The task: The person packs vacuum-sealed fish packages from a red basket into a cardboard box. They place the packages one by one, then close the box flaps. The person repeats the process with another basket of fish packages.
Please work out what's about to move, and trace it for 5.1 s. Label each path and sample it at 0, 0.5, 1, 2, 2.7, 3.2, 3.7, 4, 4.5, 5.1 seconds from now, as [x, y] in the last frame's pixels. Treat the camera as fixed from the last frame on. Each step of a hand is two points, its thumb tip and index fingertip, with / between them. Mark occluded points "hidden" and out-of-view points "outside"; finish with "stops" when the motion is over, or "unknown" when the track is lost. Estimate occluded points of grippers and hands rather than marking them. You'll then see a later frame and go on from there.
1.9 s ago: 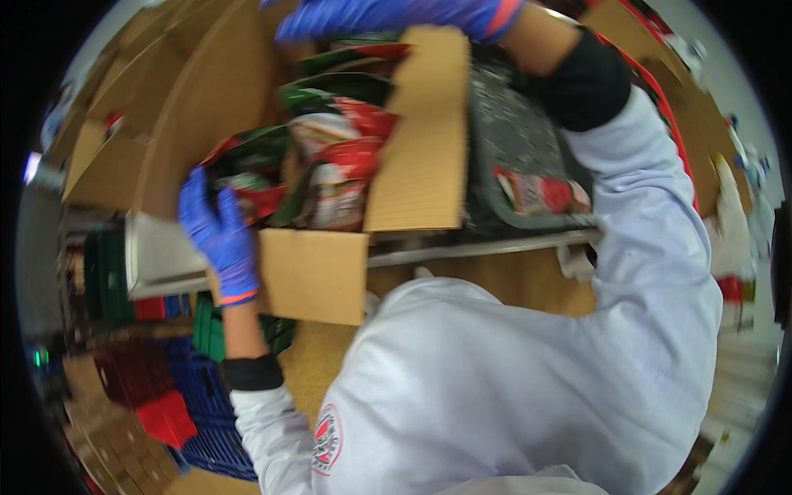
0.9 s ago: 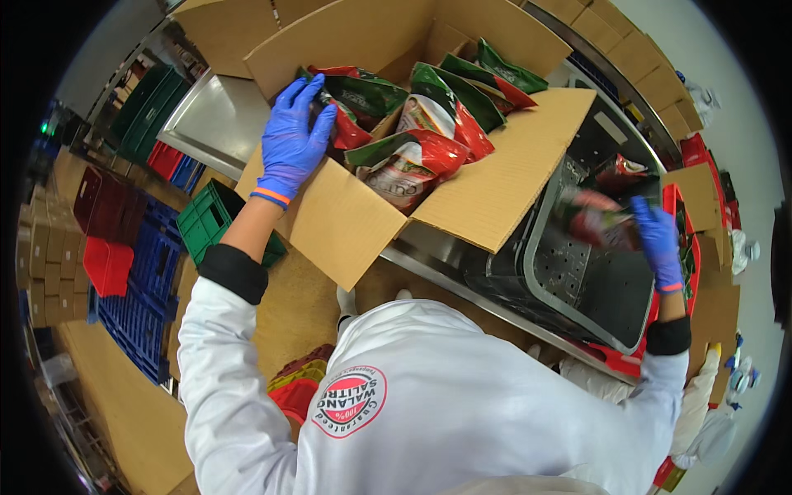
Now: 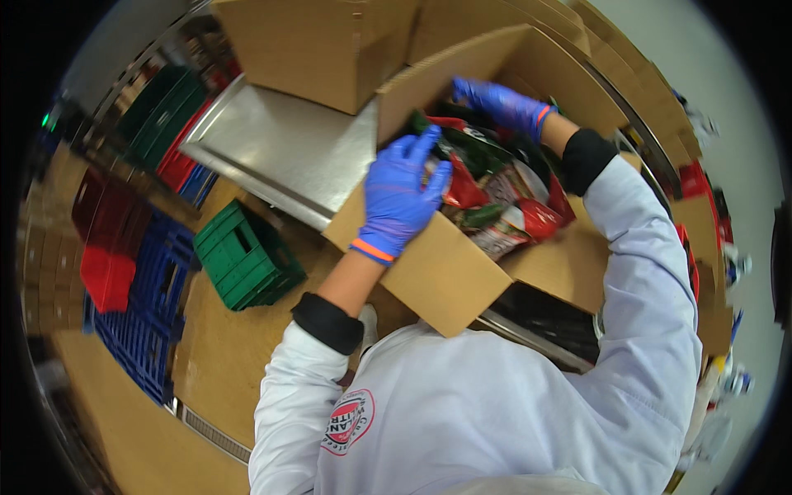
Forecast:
red and green food pouch: [622, 216] [615, 215] [612, 222] [512, 100] outside stops
dark gray perforated crate: [629, 272] [629, 272] [629, 272] [629, 272] [629, 272] [632, 296] [597, 413] [570, 411] [585, 350] [554, 399]
left hand: [444, 165]/[436, 132] [400, 161]/[395, 133] [402, 155]/[392, 129] [458, 176]/[441, 145] [428, 172]/[430, 148] [578, 181]/[596, 157] [651, 219]/[661, 208] [627, 309]/[625, 306] [620, 293]/[616, 294] [615, 225]/[609, 232]
right hand: [462, 97]/[449, 93] [636, 207]/[647, 187] [644, 201]/[642, 205] [503, 101]/[516, 95] [658, 187]/[661, 169] [603, 316]/[593, 322] [578, 452]/[592, 449] [521, 473]/[521, 470] [536, 469]/[525, 488] [542, 359]/[541, 362]

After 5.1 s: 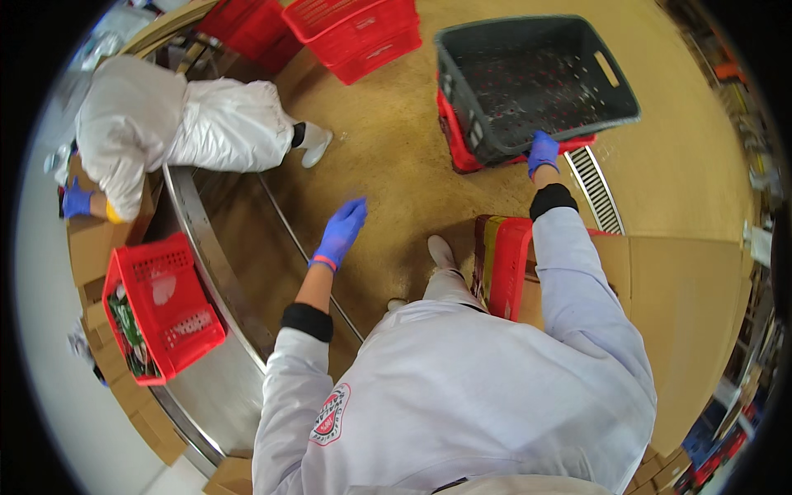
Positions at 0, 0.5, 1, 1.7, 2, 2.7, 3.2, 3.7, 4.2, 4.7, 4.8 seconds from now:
dark gray perforated crate: [532, 87] [555, 73] [542, 147] stops
red basket of pouches: [161, 309] [161, 309] [161, 309] [181, 295] [179, 325] [246, 447] stops
red and green food pouch: hidden hidden hidden hidden hidden [221, 397] [218, 388] outside outside outside outside
left hand: [363, 204]/[366, 200] [385, 309]/[385, 305] [333, 404]/[322, 395] outside outside outside outside outside outside outside outside
right hand: [538, 131]/[536, 128] [553, 96]/[547, 102] [255, 297]/[234, 301] [174, 296]/[168, 301] [192, 325]/[179, 330] [232, 406]/[208, 390] [231, 395]/[224, 377] outside outside outside outside

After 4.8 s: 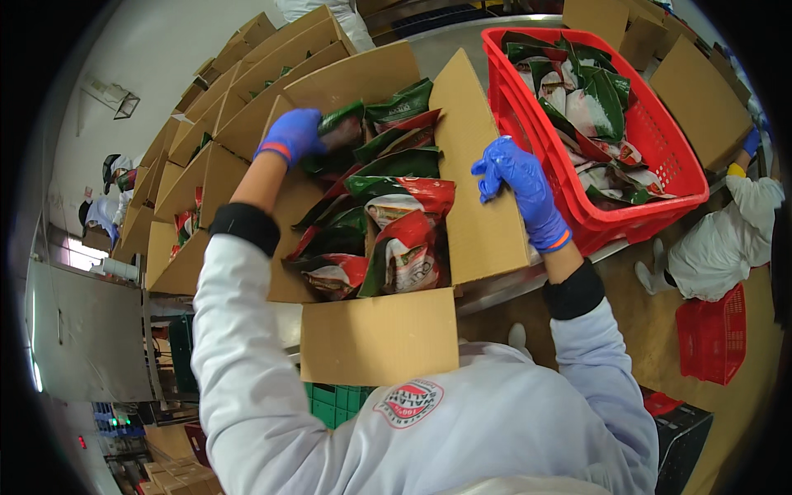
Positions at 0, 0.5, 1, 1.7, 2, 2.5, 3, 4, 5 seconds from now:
red and green food pouch: [338, 131] [343, 130] [319, 134] [328, 128] [346, 126] [286, 125] [315, 132] [339, 166] [332, 138]
left hand: [325, 146]/[314, 120] [324, 152]/[319, 129] [309, 144]/[303, 131] [320, 140]/[313, 117] [347, 135]/[325, 117] [271, 83]/[236, 100] [329, 170]/[321, 157] [350, 159]/[337, 147] [354, 155]/[340, 142]
right hand: [493, 164]/[473, 150] [470, 173]/[467, 184] [478, 204]/[490, 211] [470, 196]/[474, 200] [460, 172]/[481, 197] [373, 150]/[378, 121] [335, 168]/[321, 150] [356, 152]/[353, 145] [355, 146]/[347, 138]

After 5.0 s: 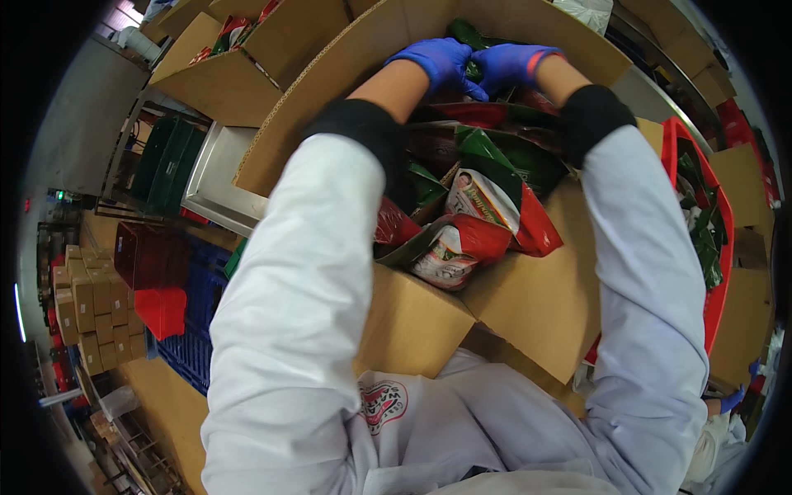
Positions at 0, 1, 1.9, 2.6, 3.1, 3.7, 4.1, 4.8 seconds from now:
open cardboard box of pouches: [452, 186] [452, 186] [426, 88] [420, 59] [448, 59] stops
red basket of pouches: [697, 229] [697, 229] [697, 229] [697, 229] [697, 229] [697, 229] [665, 311] [676, 308]
red and green food pouch: [468, 56] [482, 85] hidden hidden hidden hidden hidden hidden
left hand: [476, 90]/[471, 65] [273, 283]/[259, 267] [367, 168]/[291, 108] [293, 47]/[251, 62] [358, 170]/[360, 149] [584, 278]/[597, 260] [624, 264]/[630, 235] [628, 281]/[631, 247]
right hand: [485, 84]/[481, 68] [578, 295]/[590, 269] [575, 116]/[628, 127] [519, 83]/[578, 95] [628, 402]/[613, 316] [611, 459]/[636, 432] [649, 425]/[661, 419] [685, 365]/[674, 374]

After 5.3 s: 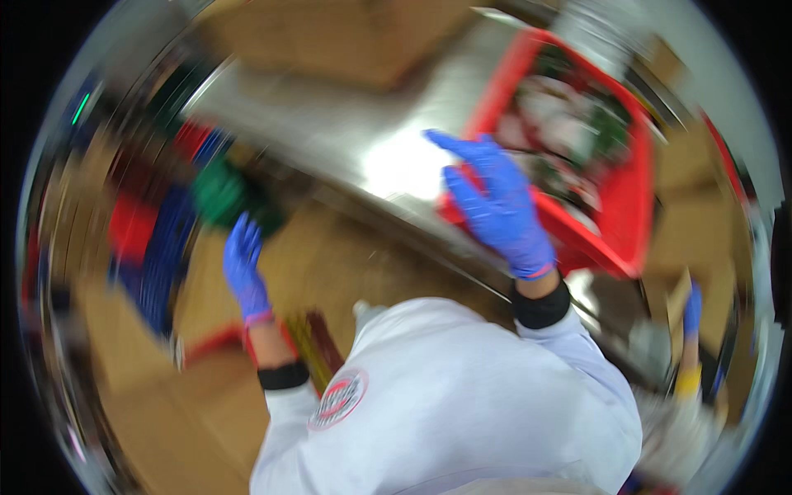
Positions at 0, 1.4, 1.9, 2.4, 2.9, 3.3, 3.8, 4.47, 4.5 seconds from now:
red basket of pouches: [563, 151] [563, 151] [563, 151] [563, 151] [563, 151] [563, 151] [563, 151] [642, 170] [647, 173]
empty folding cardboard box: hidden hidden hidden [263, 17] outside outside [415, 18] [530, 58] [539, 60]
left hand: [234, 240]/[243, 220] outside unknown
right hand: [453, 173]/[444, 140] [332, 265]/[324, 249] [191, 283]/[187, 165] [437, 50]/[425, 36] [521, 19]/[499, 9] [658, 149]/[710, 167] [616, 214]/[636, 202] [625, 268]/[648, 246] [630, 261]/[656, 230]

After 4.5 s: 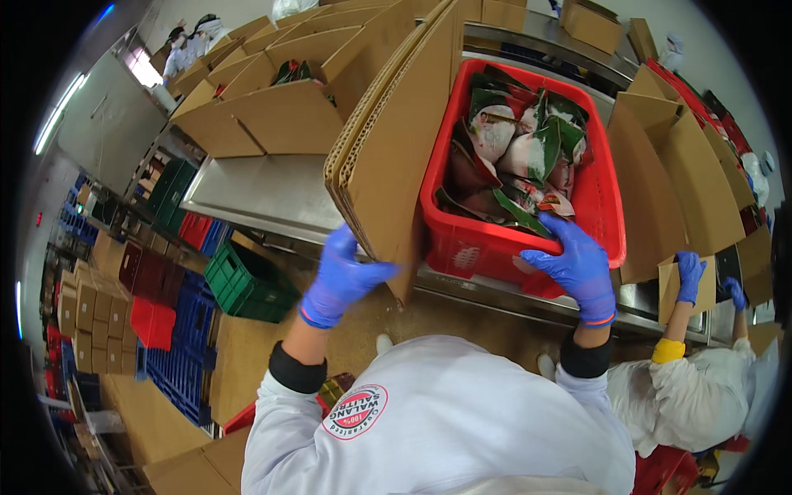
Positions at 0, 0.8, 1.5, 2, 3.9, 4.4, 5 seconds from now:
empty folding cardboard box: [394, 148] [375, 137] [350, 105] [372, 131] [370, 139] [359, 133] [345, 135]
left hand: [388, 239]/[380, 206] [276, 111]/[268, 113] [251, 107]/[269, 113] [268, 100]/[265, 102] [356, 59]/[366, 49] [370, 48]/[376, 37] [242, 62]/[260, 54]
right hand: [530, 251]/[549, 217] [349, 136]/[388, 73] [674, 67]/[657, 75] [319, 49]/[319, 32] [348, 32]/[369, 59] [317, 59]/[330, 66] [296, 89]/[303, 85]

